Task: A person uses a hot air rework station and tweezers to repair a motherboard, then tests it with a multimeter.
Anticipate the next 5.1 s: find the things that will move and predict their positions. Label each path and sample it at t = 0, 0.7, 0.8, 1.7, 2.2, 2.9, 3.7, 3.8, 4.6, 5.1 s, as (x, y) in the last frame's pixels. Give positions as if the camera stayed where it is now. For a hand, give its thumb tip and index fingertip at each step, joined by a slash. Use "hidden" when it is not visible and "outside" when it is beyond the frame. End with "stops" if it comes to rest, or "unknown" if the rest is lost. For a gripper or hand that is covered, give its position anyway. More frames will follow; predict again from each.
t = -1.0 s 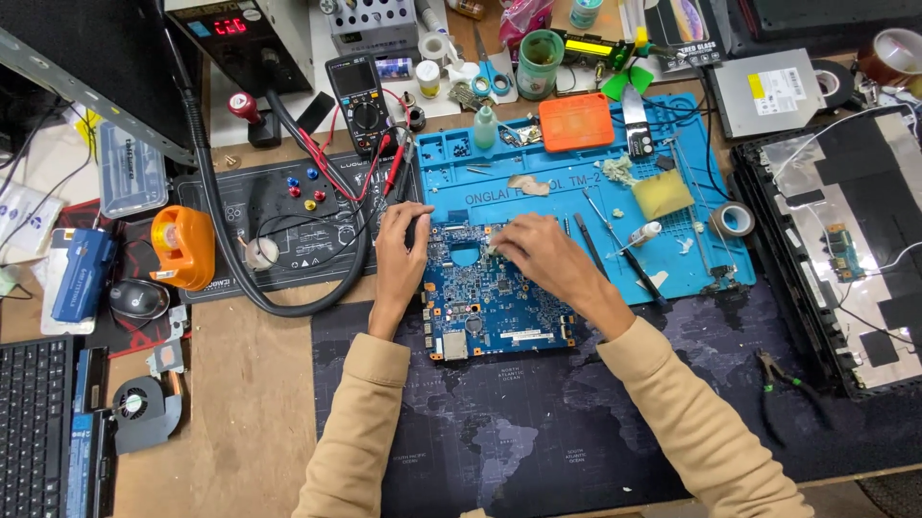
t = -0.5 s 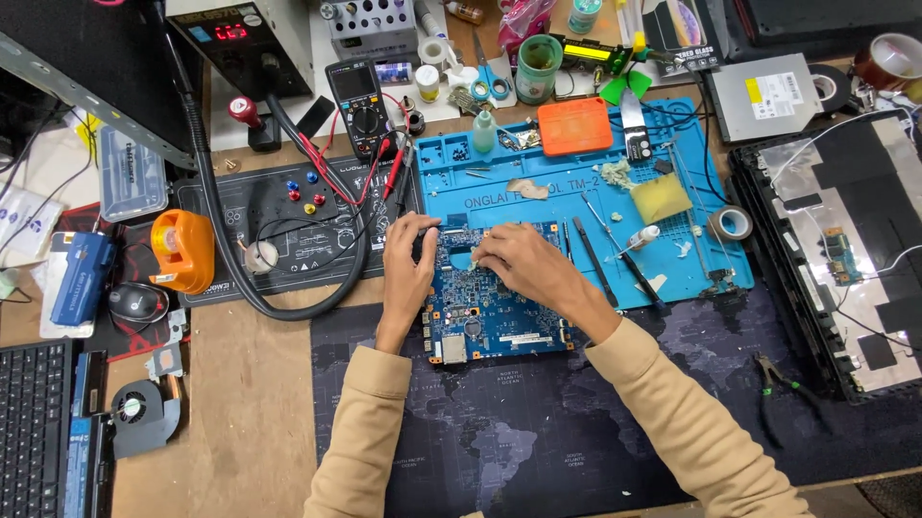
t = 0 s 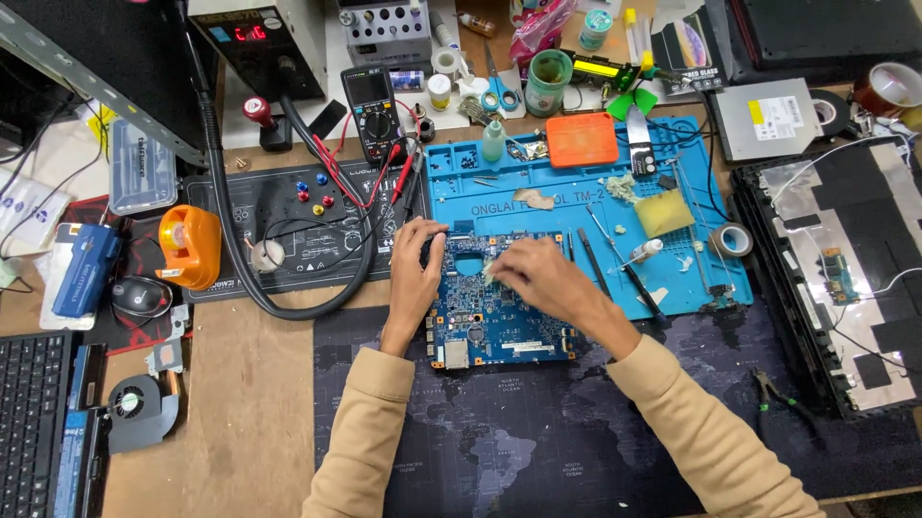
crumpled cleaning wipe: (490, 270) (561, 218) (561, 209) (569, 218) stops
red multimeter probe: (403, 173) (403, 173) (403, 173) (396, 141) (319, 152) (439, 242) (566, 231) (556, 253) (539, 268) (539, 268)
black multimeter probe: (413, 184) (413, 184) (413, 184) (404, 139) (308, 154) (423, 241) (371, 237) (414, 242) (459, 266) (460, 269)
left hand: (440, 235)/(449, 227) (439, 235)/(449, 229) (436, 232)/(446, 227) (406, 156)/(395, 130) (331, 156)/(315, 137) (430, 253)/(429, 224) (381, 235)/(384, 226) (429, 241)/(434, 232) (479, 266)/(483, 259) (482, 268)/(482, 263)
right hand: (492, 276)/(490, 277) (577, 211)/(566, 208) (575, 209)/(559, 198) (427, 176)/(424, 172) (413, 188)/(410, 182) (436, 243)/(424, 232) (571, 234)/(559, 216) (542, 248)/(538, 228) (520, 268)/(522, 267) (519, 270)/(520, 269)

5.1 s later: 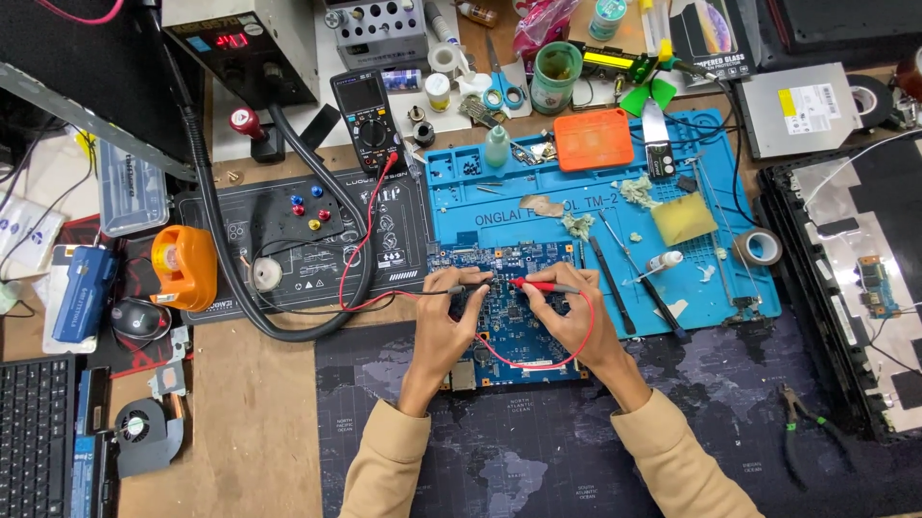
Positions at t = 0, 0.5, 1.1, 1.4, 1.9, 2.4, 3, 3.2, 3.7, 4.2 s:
red multimeter probe: (545, 286) (542, 288) (546, 287) (545, 284) (543, 285) (544, 287) (544, 287) (543, 287) (556, 269) (557, 267)
black multimeter probe: (461, 288) (459, 295) (462, 291) (461, 287) (460, 288) (461, 288) (459, 286) (459, 284) (459, 265) (467, 267)
left hand: (484, 286)/(484, 282) (487, 290)/(487, 289) (488, 290)/(486, 290) (484, 284)/(484, 285) (488, 285)/(486, 286) (488, 283)/(488, 285) (487, 282)/(485, 286) (488, 283)/(484, 286) (488, 264)/(486, 268) (501, 261)/(497, 261)
right hand: (524, 287)/(525, 286) (522, 287)/(523, 287) (527, 286)/(525, 283) (526, 286)/(524, 283) (527, 284)/(524, 282) (526, 285)/(521, 283) (525, 285)/(520, 283) (522, 287)/(517, 284) (539, 267)/(535, 266) (539, 264)/(535, 261)

